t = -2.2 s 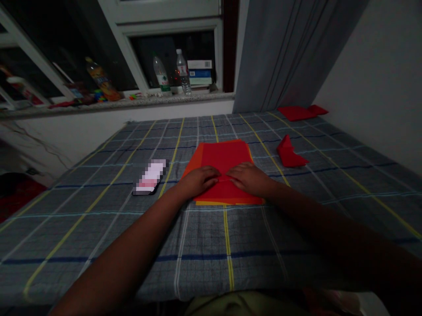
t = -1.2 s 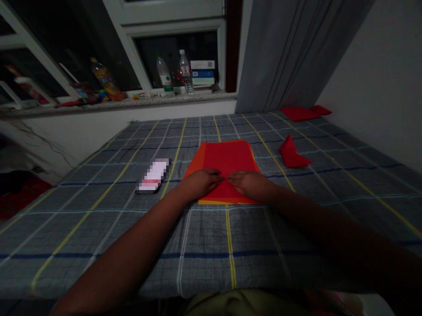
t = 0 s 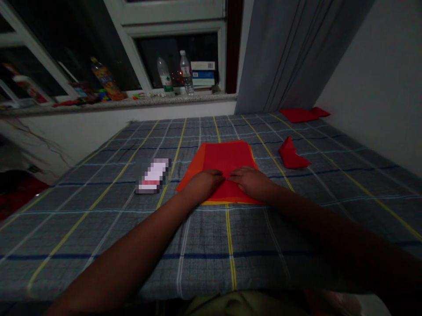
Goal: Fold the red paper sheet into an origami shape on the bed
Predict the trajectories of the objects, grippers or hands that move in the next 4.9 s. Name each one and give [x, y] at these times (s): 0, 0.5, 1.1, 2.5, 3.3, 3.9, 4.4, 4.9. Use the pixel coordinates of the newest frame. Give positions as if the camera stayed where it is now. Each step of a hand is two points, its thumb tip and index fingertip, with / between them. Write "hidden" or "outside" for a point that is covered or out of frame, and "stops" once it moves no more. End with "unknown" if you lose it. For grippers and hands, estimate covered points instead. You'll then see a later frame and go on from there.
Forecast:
red folded origami paper: [226, 182] [227, 181] [228, 180] [227, 181] [228, 180] [229, 180] [229, 178] [225, 171]
left hand: [220, 183]/[225, 180] [219, 184]/[225, 180] [217, 185]/[225, 179] [221, 182]/[222, 178] [224, 182]/[226, 179] [226, 183]/[226, 180] [226, 181]/[226, 178] [207, 169]/[209, 168]
right hand: [237, 183]/[228, 180] [240, 183]/[230, 180] [254, 183]/[245, 177] [234, 182]/[231, 176] [236, 180]/[234, 179] [232, 181]/[231, 180] [234, 179]/[231, 179] [241, 172]/[237, 171]

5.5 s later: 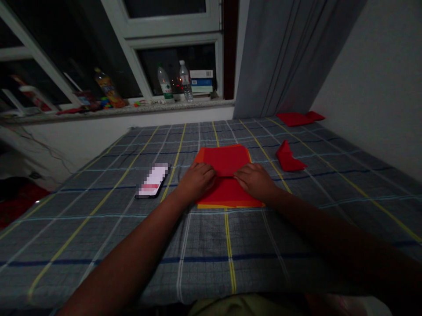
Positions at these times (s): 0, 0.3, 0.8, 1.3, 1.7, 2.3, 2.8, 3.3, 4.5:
left hand: [215, 179]/[216, 176] [209, 180]/[209, 180] [214, 189]/[214, 176] [213, 188]/[215, 170] [212, 186]/[214, 169] [205, 178]/[211, 169] [211, 182]/[210, 177] [208, 180]/[209, 180] [206, 179]/[210, 177]
right hand: [237, 178]/[234, 177] [238, 179]/[235, 178] [234, 187]/[229, 184] [235, 184]/[235, 166] [240, 179]/[235, 163] [245, 174]/[239, 173] [245, 174]/[239, 173] [243, 177]/[238, 170] [250, 175]/[245, 173]

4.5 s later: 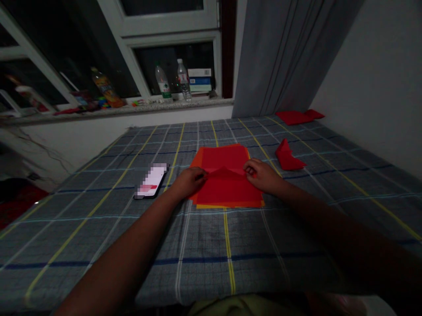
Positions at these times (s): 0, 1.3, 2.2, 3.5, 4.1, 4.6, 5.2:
left hand: [205, 179]/[209, 177] [204, 177]/[209, 174] [207, 177]/[208, 173] [209, 179]/[213, 175] [207, 179]/[199, 178] [206, 179]/[198, 179] [206, 178]/[205, 179]
right hand: [249, 174]/[244, 172] [244, 176]/[240, 172] [245, 175]/[240, 168] [241, 179]/[241, 176] [239, 182]/[243, 181] [242, 178]/[241, 178] [241, 178]/[243, 175]

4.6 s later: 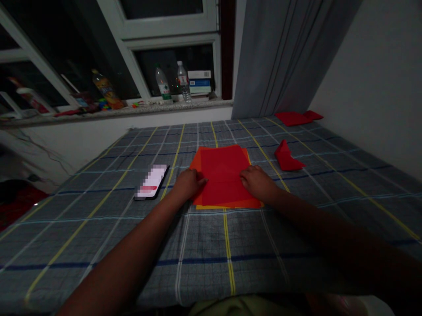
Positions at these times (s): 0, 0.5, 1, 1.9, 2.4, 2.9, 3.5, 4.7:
left hand: [206, 180]/[198, 180] [206, 179]/[205, 180] [206, 183]/[210, 183] unknown
right hand: [242, 179]/[241, 179] [241, 178]/[243, 176] [244, 176]/[240, 170] [243, 179]/[241, 182] [245, 183]/[239, 184] [245, 183]/[244, 186] [247, 184]/[245, 185] [242, 170]/[244, 163]

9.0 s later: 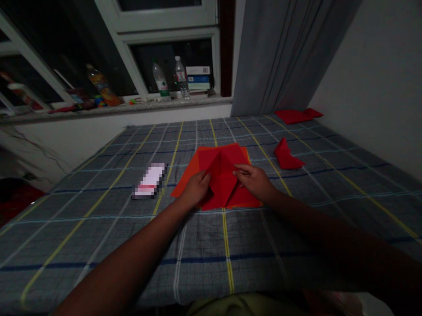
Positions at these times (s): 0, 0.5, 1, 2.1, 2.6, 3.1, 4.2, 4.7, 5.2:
red folded origami paper: [222, 179] [223, 179] [224, 178] [226, 177] [226, 177] [230, 184] [225, 177] stops
left hand: [212, 174]/[213, 182] [211, 177]/[216, 174] [209, 176]/[214, 169] [218, 183]/[226, 178] [216, 180]/[222, 175] [221, 181]/[221, 173] [218, 176]/[218, 170] [219, 185]/[218, 172] [219, 187]/[218, 172]
right hand: [233, 173]/[231, 167] [237, 172]/[232, 168] [240, 172]/[235, 167] [231, 182]/[229, 173] [234, 178]/[232, 173] [238, 171]/[236, 170] [232, 178]/[235, 172] stops

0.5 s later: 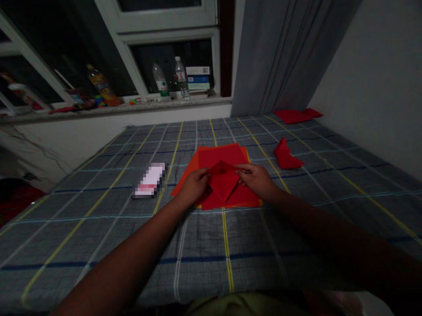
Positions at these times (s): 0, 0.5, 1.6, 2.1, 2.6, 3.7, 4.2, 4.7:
left hand: [211, 176]/[216, 174] [209, 176]/[214, 169] [218, 183]/[225, 177] [216, 180]/[222, 175] [220, 181]/[221, 173] [218, 176]/[218, 169] [219, 185]/[218, 172] [219, 187]/[218, 172]
right hand: [237, 172]/[232, 168] [240, 172]/[235, 167] [231, 182]/[229, 173] [234, 178]/[231, 173] [238, 171]/[236, 170] [232, 178]/[235, 172] stops

